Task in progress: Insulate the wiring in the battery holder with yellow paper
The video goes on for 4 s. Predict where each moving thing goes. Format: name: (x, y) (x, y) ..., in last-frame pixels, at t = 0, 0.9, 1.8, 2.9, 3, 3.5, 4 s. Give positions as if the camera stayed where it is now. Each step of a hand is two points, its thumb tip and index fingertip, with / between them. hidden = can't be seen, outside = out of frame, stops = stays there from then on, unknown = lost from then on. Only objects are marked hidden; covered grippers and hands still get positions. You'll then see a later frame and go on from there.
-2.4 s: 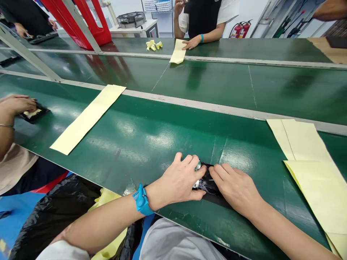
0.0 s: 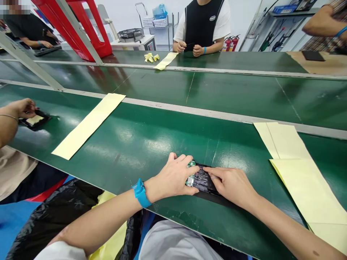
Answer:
black battery holder with circuit board: (206, 181) (221, 187) (205, 186) (236, 198) (231, 200) (203, 193) (209, 186)
left hand: (198, 192)/(198, 172) (196, 192)/(199, 169) (197, 192)/(199, 171) (191, 202)/(190, 200) (191, 214)/(189, 204) (180, 170)/(179, 165) (193, 168)/(189, 158)
right hand: (215, 173)/(203, 170) (233, 182)/(221, 175) (212, 172)/(202, 170) (238, 207)/(238, 171) (233, 210)/(234, 172) (222, 200)/(217, 183) (220, 206)/(215, 188)

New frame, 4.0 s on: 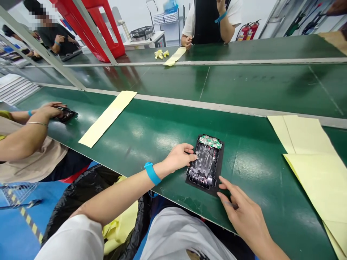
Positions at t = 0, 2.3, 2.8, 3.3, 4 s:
black battery holder with circuit board: (205, 163) hidden (151, 72) stops
folded yellow paper sheet: (321, 192) (321, 192) (321, 192) (321, 192) (334, 215)

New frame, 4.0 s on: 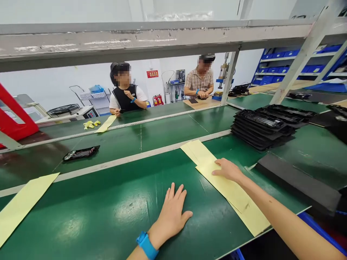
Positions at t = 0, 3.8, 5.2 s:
folded yellow paper sheet: (233, 194) (189, 185) (192, 191)
left hand: (191, 212)/(187, 191) (186, 191)/(187, 183) (188, 186)/(186, 192)
right hand: (214, 172)/(216, 166) (219, 185)/(221, 189) (194, 179)/(199, 174)

